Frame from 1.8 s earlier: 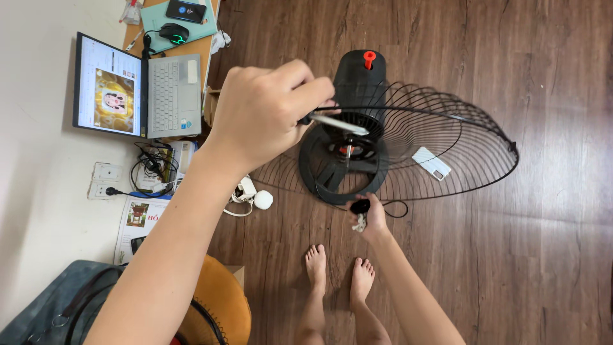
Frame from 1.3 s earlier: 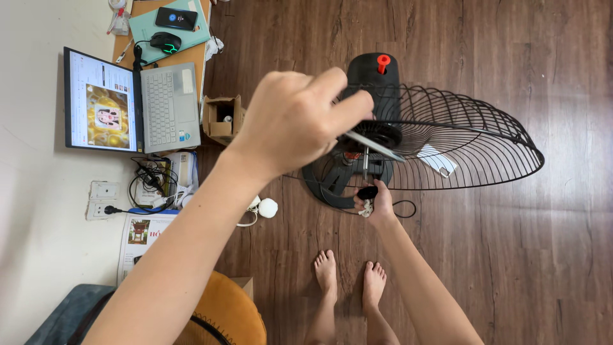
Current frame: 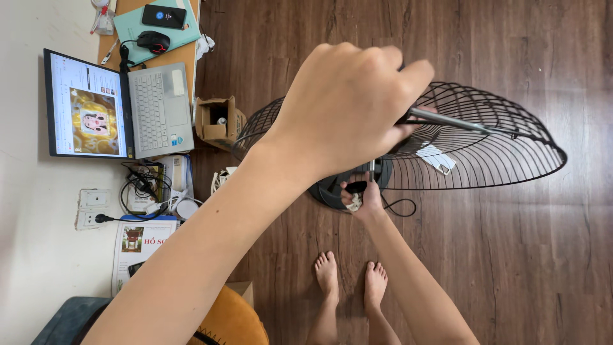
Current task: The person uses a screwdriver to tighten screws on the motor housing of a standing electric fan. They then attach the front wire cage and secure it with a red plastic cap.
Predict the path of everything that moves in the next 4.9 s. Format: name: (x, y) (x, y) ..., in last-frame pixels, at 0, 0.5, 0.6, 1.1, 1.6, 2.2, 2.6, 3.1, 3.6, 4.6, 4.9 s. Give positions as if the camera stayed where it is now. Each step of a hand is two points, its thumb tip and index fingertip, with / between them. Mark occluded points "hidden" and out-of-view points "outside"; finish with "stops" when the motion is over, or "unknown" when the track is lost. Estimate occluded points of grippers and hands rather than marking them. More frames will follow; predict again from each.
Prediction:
black wire rear fan grille: (407, 139) (392, 214) (391, 226) (384, 302) (408, 264) (363, 271) (383, 298) (379, 292) (379, 300) (384, 301) (390, 301)
black-handled screwdriver: (436, 118) (351, 262) (345, 283) (332, 335) (293, 334) (328, 324) outside outside outside (306, 342) (317, 333)
black plastic locking nut: (356, 187) (406, 259) (433, 299) outside outside outside (419, 276) (452, 280) (471, 279) (468, 282) (466, 288)
crumpled white tissue: (354, 203) (411, 289) (437, 332) outside outside outside (415, 306) (435, 305) (452, 297) stops
left hand: (411, 122)/(399, 94) (359, 215)/(353, 200) (351, 235)/(345, 220) (333, 322)/(317, 295) (274, 308)/(300, 313) (331, 332)/(332, 284) (304, 344)/(312, 336) outside outside (299, 336)/(308, 338) (310, 322)/(322, 325)
right hand: (366, 172)/(352, 180) (411, 239)/(394, 246) (444, 271)/(409, 274) (456, 313)/(409, 278) (438, 339)/(399, 299) outside (416, 264)/(414, 261) (457, 254)/(446, 266) (482, 269)/(481, 265) (450, 288)/(449, 271) (456, 304)/(452, 284)

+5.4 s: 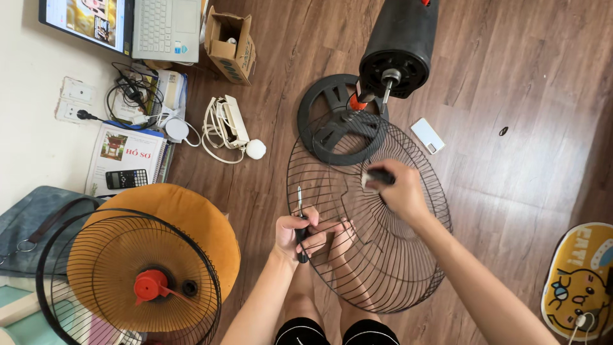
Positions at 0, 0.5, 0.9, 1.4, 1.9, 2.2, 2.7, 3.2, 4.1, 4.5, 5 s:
black wire rear fan grille: (369, 213) (376, 218) (370, 222) (354, 218) (349, 222) (345, 212) (332, 204) (336, 208) (330, 207) (334, 213) (330, 213)
black-handled screwdriver: (301, 228) (297, 231) (301, 241) (306, 255) (296, 259) (297, 256) (271, 250) (276, 253) (264, 250) stops
black plastic locking nut: (380, 176) (368, 161) (408, 155) (403, 142) (410, 148) (399, 155) (415, 186) (406, 165) (411, 178) (369, 179) (364, 189)
crumpled white tissue: (367, 180) (361, 169) (386, 158) (390, 152) (394, 159) (374, 158) (395, 188) (388, 170) (395, 190) (361, 184) (364, 174)
left hand: (301, 221)/(310, 222) (296, 227)/(305, 227) (308, 242)/(318, 240) (319, 271)/(332, 269) (307, 276)/(323, 256) (310, 271)/(324, 269) (283, 261)/(291, 258) (285, 265)/(294, 262) (274, 261)/(280, 259) (276, 260)/(282, 259) (275, 257)/(284, 256)
right hand: (371, 182)/(373, 168) (368, 165)/(369, 153) (393, 157)/(401, 150) (390, 143)/(397, 137) (400, 152)/(407, 147) (389, 161)/(398, 156) (398, 185)/(406, 187) (386, 170)/(395, 172) (396, 190)/(396, 179) (365, 187)/(361, 167) (368, 191)/(367, 177)

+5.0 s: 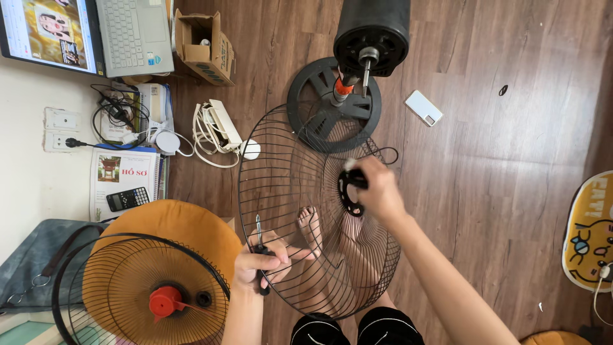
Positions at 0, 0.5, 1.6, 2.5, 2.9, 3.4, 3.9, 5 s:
black wire rear fan grille: (322, 209) (325, 217) (302, 199) (303, 181) (345, 139) (378, 73) (380, 76) (383, 47)
black-handled screwdriver: (261, 253) (255, 259) (242, 257) (263, 209) (285, 179) (286, 89) (301, 92) (364, 22)
black plastic locking nut: (357, 178) (369, 167) (367, 177) (405, 207) (476, 183) (553, 113) (549, 145) (514, 125)
crumpled white tissue: (350, 166) hidden (363, 184) (348, 216) (337, 221) stops
left hand: (271, 262)/(280, 259) (266, 269)/(271, 267) (255, 263)/(262, 261) (253, 178)/(264, 163) (272, 126)/(290, 105) (272, 6)/outside (285, 8)/outside outside
right hand: (362, 179)/(359, 166) (367, 174)/(362, 161) (373, 181)/(371, 168) (396, 212)/(402, 189) (466, 162)/(479, 155) (537, 92)/(548, 90) (531, 120)/(545, 121) (511, 96)/(520, 103)

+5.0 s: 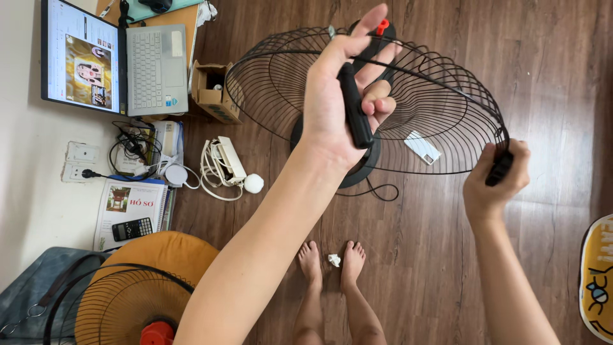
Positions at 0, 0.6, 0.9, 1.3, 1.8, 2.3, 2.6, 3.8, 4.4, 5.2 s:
black wire rear fan grille: (372, 105) (378, 96) (376, 91) (379, 92) (380, 92) (380, 101) (380, 100) (387, 107) (388, 105) (382, 102)
black-handled screwdriver: (351, 94) (359, 153) (320, 131) (321, 134) (323, 136) (332, 139) (334, 142) (335, 152) stops
black plastic locking nut: (499, 168) (500, 164) (502, 159) (514, 147) (518, 144) (541, 195) (396, 190) (359, 132) (361, 118) (358, 117)
left hand: (364, 38)/(386, 6) (369, 121)/(376, 112) (331, 110)/(332, 123) (332, 103)/(331, 118) (336, 100)/(335, 117) (337, 103)/(353, 125) (338, 102)/(352, 120) (338, 109)/(348, 126) (339, 108)/(352, 121) (345, 117)/(355, 133)
right hand: (492, 143)/(501, 149) (492, 141)/(501, 150) (492, 135)/(502, 145) (502, 127)/(513, 132) (505, 130)/(519, 130) (521, 176)/(541, 176) (427, 190)/(402, 175) (355, 147)/(368, 122) (372, 125)/(379, 119) (367, 116)/(377, 118)

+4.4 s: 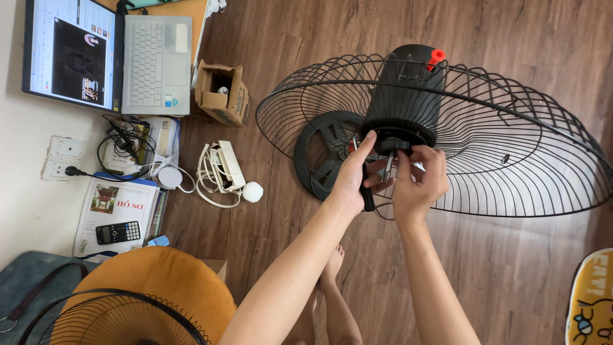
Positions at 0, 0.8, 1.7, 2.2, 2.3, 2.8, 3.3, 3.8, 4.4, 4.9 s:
black wire rear fan grille: (426, 136) (422, 134) (439, 124) (445, 136) stops
black-handled screwdriver: (363, 180) (366, 180) (380, 137) (419, 141) (412, 154) (392, 138) (382, 160) stops
black plastic locking nut: (394, 147) (392, 146) (409, 127) (425, 129) (418, 133) (411, 138) stops
left hand: (371, 134)/(381, 148) (379, 146)/(386, 162) (414, 128)/(403, 136) (433, 143)/(405, 130) (431, 141)/(394, 137) (426, 148)/(391, 149) (415, 137)/(403, 151) (424, 136)/(409, 151) (421, 140)/(391, 146) (407, 136)/(400, 155)
right hand: (404, 154)/(414, 150) (402, 146)/(411, 148) (517, 33)/(516, 3) (433, 79)/(422, 48) (431, 80)/(424, 46) (429, 82)/(427, 49) (431, 82)/(428, 49) (436, 76)/(432, 46) stops

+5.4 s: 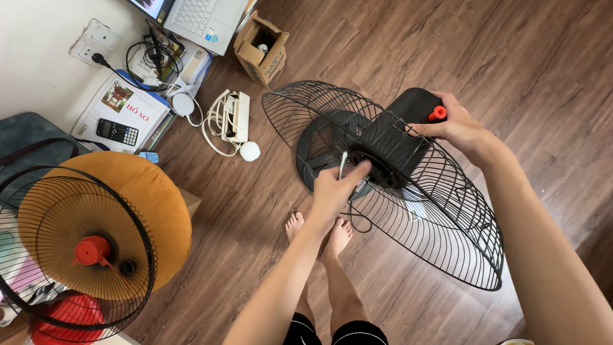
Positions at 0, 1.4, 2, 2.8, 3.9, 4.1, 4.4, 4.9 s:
black-handled screwdriver: (341, 174) (340, 173) (314, 170) (348, 172) (335, 191) (336, 189) (351, 172) (347, 171)
left hand: (370, 164)/(358, 177) (371, 168)/(361, 178) (322, 157)/(330, 162) (378, 170)/(362, 173) (377, 174)/(369, 177) (385, 185)/(356, 166) (379, 175)/(356, 172) (379, 177)/(369, 173)

